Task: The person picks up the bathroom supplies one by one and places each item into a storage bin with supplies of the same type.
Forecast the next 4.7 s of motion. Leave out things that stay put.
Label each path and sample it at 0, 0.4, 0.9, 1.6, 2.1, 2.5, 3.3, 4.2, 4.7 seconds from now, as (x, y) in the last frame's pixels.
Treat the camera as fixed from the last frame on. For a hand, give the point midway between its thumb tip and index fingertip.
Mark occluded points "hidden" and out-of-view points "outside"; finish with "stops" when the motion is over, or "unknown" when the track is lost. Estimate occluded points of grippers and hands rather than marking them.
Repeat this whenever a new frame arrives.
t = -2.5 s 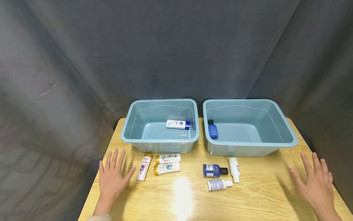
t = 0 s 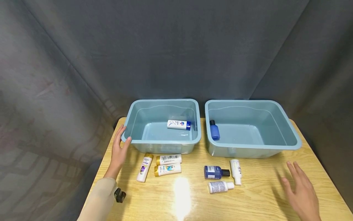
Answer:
right hand: (291, 171) (282, 172) (262, 174) (236, 174) (220, 175) (208, 175) (180, 177) (167, 174) (164, 173)

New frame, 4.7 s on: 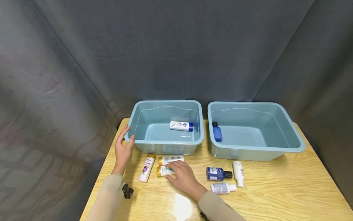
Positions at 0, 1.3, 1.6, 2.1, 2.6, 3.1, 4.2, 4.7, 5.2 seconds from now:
white bottle with gold cap and teal label: (169, 171) (169, 172) (168, 172) (168, 172) (166, 172) (165, 173) (164, 161) (163, 156) (166, 147)
right hand: (166, 173) (167, 174) (167, 175) (167, 174) (165, 174) (165, 176) (166, 165) (164, 159) (167, 151)

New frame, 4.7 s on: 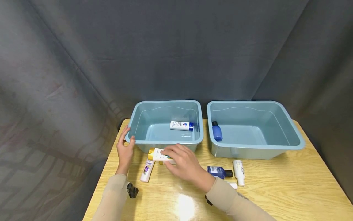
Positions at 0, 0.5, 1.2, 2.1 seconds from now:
white bottle with gold cap and teal label: (163, 155) (166, 147) (169, 135) (175, 130)
right hand: (164, 159) (167, 150) (170, 139) (176, 133)

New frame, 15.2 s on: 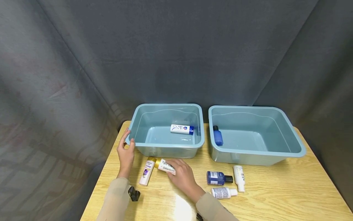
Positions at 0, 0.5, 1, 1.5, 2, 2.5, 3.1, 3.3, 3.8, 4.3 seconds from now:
white bottle with gold cap and barcode label: (167, 167) (166, 168) (166, 168) (167, 167) (167, 165) (166, 159) (170, 147) (170, 143) (173, 135) (171, 130)
right hand: (168, 168) (167, 170) (167, 170) (168, 170) (168, 167) (168, 161) (171, 149) (172, 145) (174, 137) (173, 131)

